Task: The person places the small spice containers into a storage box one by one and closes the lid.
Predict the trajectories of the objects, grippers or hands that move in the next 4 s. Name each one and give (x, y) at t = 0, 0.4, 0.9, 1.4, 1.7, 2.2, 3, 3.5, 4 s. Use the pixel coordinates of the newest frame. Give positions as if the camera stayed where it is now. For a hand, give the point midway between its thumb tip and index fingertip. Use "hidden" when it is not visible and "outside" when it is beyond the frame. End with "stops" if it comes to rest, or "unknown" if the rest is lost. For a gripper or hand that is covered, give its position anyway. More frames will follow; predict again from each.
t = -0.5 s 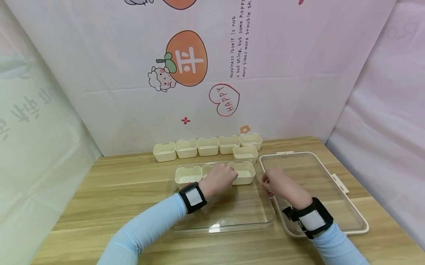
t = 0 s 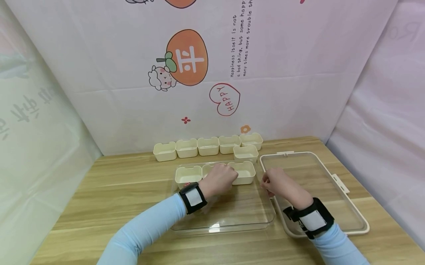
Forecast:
left hand: (232, 179) (233, 179) (234, 179) (235, 179) (236, 179) (238, 170) (242, 152) stops

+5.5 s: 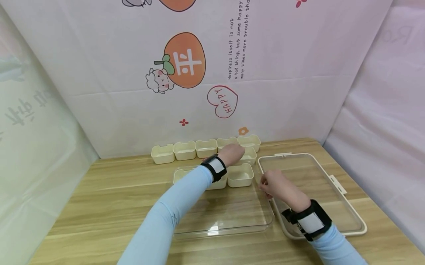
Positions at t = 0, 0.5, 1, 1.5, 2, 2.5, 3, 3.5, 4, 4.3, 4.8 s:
small cream spice container: (246, 155) (246, 156) (242, 154) (235, 151) (226, 151) (222, 153) (219, 159) (216, 170) (211, 181) (208, 186) (202, 193)
left hand: (242, 156) (241, 154) (234, 155) (227, 156) (220, 159) (212, 160) (210, 167) (206, 177) (201, 187) (198, 193) (189, 199)

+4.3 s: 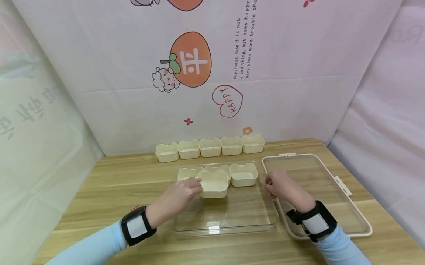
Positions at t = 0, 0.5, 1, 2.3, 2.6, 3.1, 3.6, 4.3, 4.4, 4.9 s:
small cream spice container: (213, 185) (206, 191) (199, 193) (193, 196) stops
left hand: (203, 191) (194, 197) (186, 200) (185, 205) (183, 205) (182, 204) (182, 205) (184, 203) (185, 203) (185, 189)

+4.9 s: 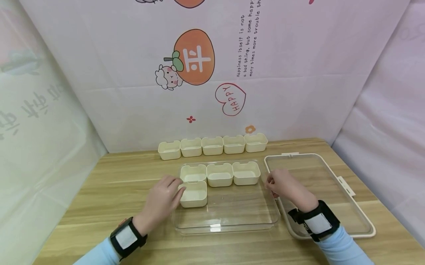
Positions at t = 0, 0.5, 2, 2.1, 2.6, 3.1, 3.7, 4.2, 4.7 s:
left hand: (188, 186) (178, 169) (171, 147) (171, 148) (171, 147) (169, 152) stops

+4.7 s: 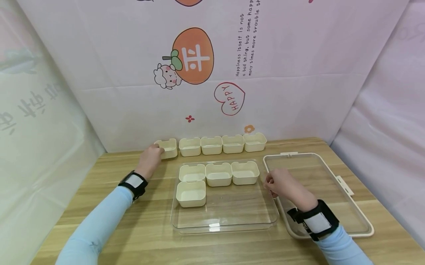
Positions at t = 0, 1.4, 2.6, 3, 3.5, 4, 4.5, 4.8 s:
small cream spice container: (166, 149) (171, 147) (184, 153) (190, 155) (198, 159) (206, 165) (215, 172) (217, 174)
left hand: (165, 153) (170, 154) (183, 160) (188, 162) (196, 166) (204, 172) (211, 179) (213, 181)

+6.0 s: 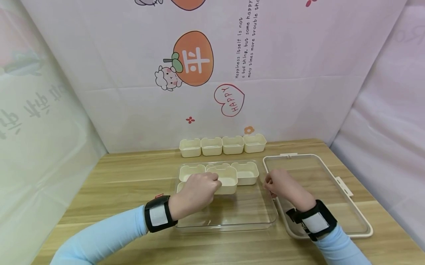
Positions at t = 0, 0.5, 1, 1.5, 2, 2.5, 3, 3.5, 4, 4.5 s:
small cream spice container: (222, 180) (224, 184) (224, 188) (223, 190) stops
left hand: (214, 187) (216, 190) (216, 191) (216, 193) (217, 194) stops

